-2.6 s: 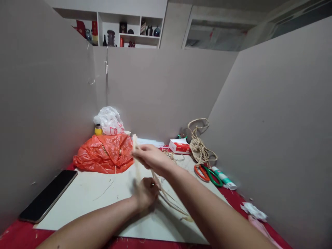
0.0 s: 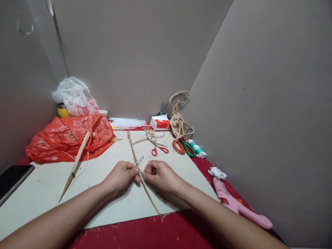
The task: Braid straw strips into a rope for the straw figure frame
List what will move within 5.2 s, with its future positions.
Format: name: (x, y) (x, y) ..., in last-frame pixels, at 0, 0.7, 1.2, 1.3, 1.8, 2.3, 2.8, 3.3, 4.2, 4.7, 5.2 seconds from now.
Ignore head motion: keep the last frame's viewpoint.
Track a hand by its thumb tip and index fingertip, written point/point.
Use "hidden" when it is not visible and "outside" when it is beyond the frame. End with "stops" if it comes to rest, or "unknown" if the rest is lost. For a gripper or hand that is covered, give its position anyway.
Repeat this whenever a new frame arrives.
left hand: (141, 168)/(140, 179) (143, 169)/(141, 178) (141, 169)/(141, 178) (141, 170)/(140, 178) (142, 169)/(142, 180) (138, 170)/(137, 169) (139, 169)/(137, 167) (139, 169)/(135, 168) (137, 175)/(140, 177) (137, 168)/(138, 164) (138, 175)/(138, 182)
right hand: (147, 175)/(148, 176) (146, 175)/(147, 175) (143, 174)/(145, 177) (142, 173)/(143, 179) (138, 172)/(139, 181) (134, 176)/(136, 180) (134, 166)/(137, 176) (137, 172)/(139, 178) (137, 171)/(142, 180) (138, 174)/(140, 179) (138, 174)/(140, 182)

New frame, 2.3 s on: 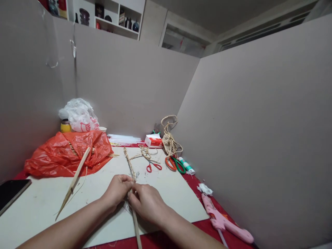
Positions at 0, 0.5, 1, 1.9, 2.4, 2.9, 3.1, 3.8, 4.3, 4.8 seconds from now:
left hand: (137, 185)/(135, 185) (138, 184)/(135, 182) (138, 183)/(133, 183) (135, 190)/(138, 193) (135, 183)/(136, 179) (137, 190)/(136, 198) (138, 188)/(135, 197) (137, 190)/(133, 195) (139, 190)/(135, 195) (142, 185)/(136, 191)
right hand: (133, 191)/(133, 196) (133, 180)/(135, 191) (135, 187)/(137, 193) (135, 186)/(140, 195) (136, 188)/(139, 194) (136, 189)/(138, 197) (137, 190)/(138, 197) (141, 191)/(141, 201) (134, 203)/(135, 213) (139, 181)/(139, 191)

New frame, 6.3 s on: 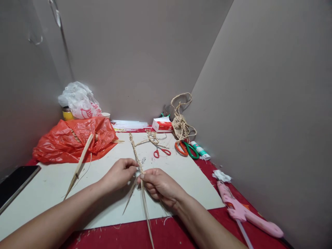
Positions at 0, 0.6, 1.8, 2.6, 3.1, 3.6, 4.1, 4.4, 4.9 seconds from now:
left hand: (138, 171)/(140, 171) (141, 177)/(140, 187) (142, 179)/(139, 184) (145, 177)/(138, 181) (144, 182)/(138, 184) (141, 185)/(139, 193) (141, 179)/(140, 186) (142, 178)/(143, 188) (146, 176)/(143, 185)
right hand: (140, 175)/(141, 182) (140, 179)/(141, 187) (141, 178)/(142, 186) (146, 169)/(147, 178) (142, 177)/(147, 186) (144, 181)/(147, 188) (143, 179)/(143, 184) (143, 180)/(145, 186) (142, 180)/(144, 187)

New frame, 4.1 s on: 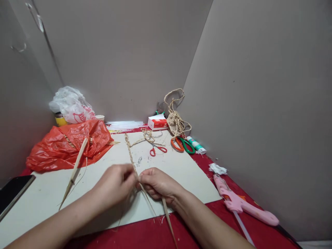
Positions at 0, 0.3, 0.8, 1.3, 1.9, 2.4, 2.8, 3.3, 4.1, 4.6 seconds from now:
braided straw rope: (131, 155) (131, 157) (132, 157) (131, 157) (128, 157) (127, 159) (127, 160) (123, 155) (122, 157) (120, 159)
loose straw strip: (75, 171) (75, 171) (75, 171) (75, 171) (75, 171) (75, 179) (80, 167) (145, 218) (144, 232) (138, 226)
right hand: (138, 180)/(139, 185) (138, 180)/(140, 187) (138, 181)/(140, 188) (139, 183)/(141, 189) (135, 153)/(135, 156) (81, 152)/(85, 152) (90, 132)/(101, 133) (133, 192)/(140, 197) (130, 186)/(133, 189) (131, 187)/(133, 192)

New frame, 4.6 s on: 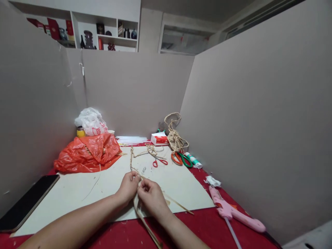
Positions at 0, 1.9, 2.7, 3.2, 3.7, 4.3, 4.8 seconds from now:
braided straw rope: (131, 165) (138, 172) (139, 164) stops
loose straw strip: (145, 223) (92, 159) (91, 165) stops
left hand: (142, 175)/(141, 180) (145, 176)/(144, 180) (147, 175)/(144, 181) (148, 173)/(147, 180) (149, 175)/(148, 180) (149, 176)/(148, 183) (149, 176)/(149, 184)
right hand: (140, 187)/(141, 192) (110, 141)/(111, 150) (150, 175)/(153, 180) (150, 177)/(152, 181) (148, 177)/(152, 181) (150, 181)/(152, 186) (146, 187)/(145, 198)

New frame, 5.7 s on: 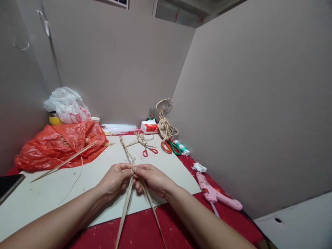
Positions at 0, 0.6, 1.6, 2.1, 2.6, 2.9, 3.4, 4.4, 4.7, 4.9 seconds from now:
loose straw strip: (65, 162) (65, 162) (65, 162) (84, 146) (106, 198) (115, 205) (122, 204) (29, 133) (52, 153) (61, 160)
left hand: (137, 170)/(136, 171) (136, 176)/(133, 175) (124, 202)/(129, 197) (88, 147)/(86, 146) (120, 168)/(116, 169) (125, 177)/(122, 178) (124, 180)/(122, 181) (49, 111)/(41, 118) unknown
right hand: (132, 167)/(135, 176) (131, 174)/(133, 184) (131, 179)/(132, 183) (130, 179)/(128, 184) (126, 173)/(126, 181) (125, 173)/(131, 183) (125, 177)/(132, 183) stops

